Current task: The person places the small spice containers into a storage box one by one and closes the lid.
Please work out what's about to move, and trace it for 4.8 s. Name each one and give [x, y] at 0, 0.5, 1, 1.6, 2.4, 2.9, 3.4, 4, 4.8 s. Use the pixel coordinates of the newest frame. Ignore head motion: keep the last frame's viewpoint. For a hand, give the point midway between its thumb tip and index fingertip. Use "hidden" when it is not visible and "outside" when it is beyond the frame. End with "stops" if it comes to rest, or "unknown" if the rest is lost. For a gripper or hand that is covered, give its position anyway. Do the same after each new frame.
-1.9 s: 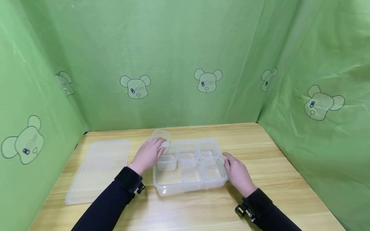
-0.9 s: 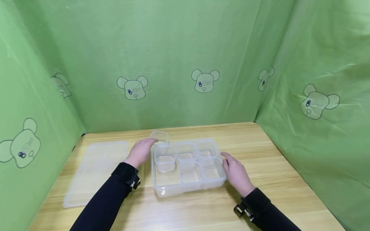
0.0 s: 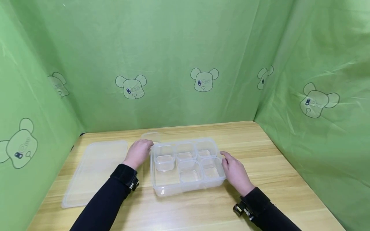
small clear spice container: [152, 141] [147, 142] [143, 143] [141, 142] [147, 141] [153, 151] [162, 165] [165, 171] [165, 173]
left hand: [161, 146] [159, 148] [155, 147] [152, 145] [159, 148] [166, 158] [173, 168] [177, 173] [179, 179]

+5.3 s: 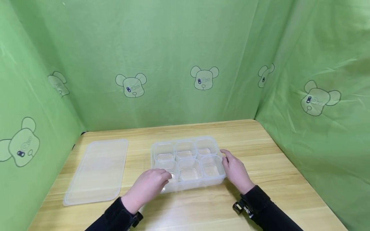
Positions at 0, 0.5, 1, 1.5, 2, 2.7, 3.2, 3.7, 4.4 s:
left hand: [178, 179] [178, 181] [176, 181] [176, 181] [177, 179] [161, 166] [134, 161] [110, 162] [91, 167]

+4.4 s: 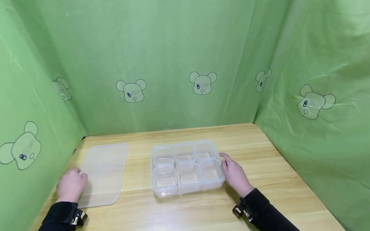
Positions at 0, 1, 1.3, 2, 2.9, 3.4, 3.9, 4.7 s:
translucent storage box lid: [99, 175] hidden hidden hidden [117, 165] [122, 163] [126, 153] [141, 138]

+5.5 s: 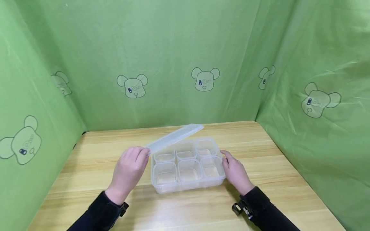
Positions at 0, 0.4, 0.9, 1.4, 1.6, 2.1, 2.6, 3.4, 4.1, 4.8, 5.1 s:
translucent storage box lid: [171, 139] [177, 146] [183, 153] [185, 158] stops
left hand: [157, 151] [169, 156] [179, 164] [182, 172] [183, 176] [181, 179] [181, 180] [179, 178] [159, 160] [155, 162] [156, 162]

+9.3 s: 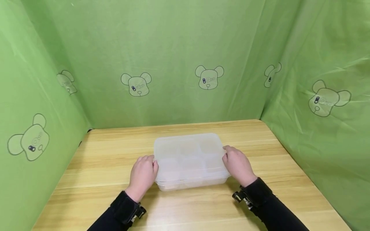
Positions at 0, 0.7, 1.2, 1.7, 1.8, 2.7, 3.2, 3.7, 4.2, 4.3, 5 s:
right hand: [234, 150] [235, 150] [234, 151] [234, 151] [234, 151] [234, 151] [234, 151] [234, 151] [233, 151] [233, 150] [230, 143]

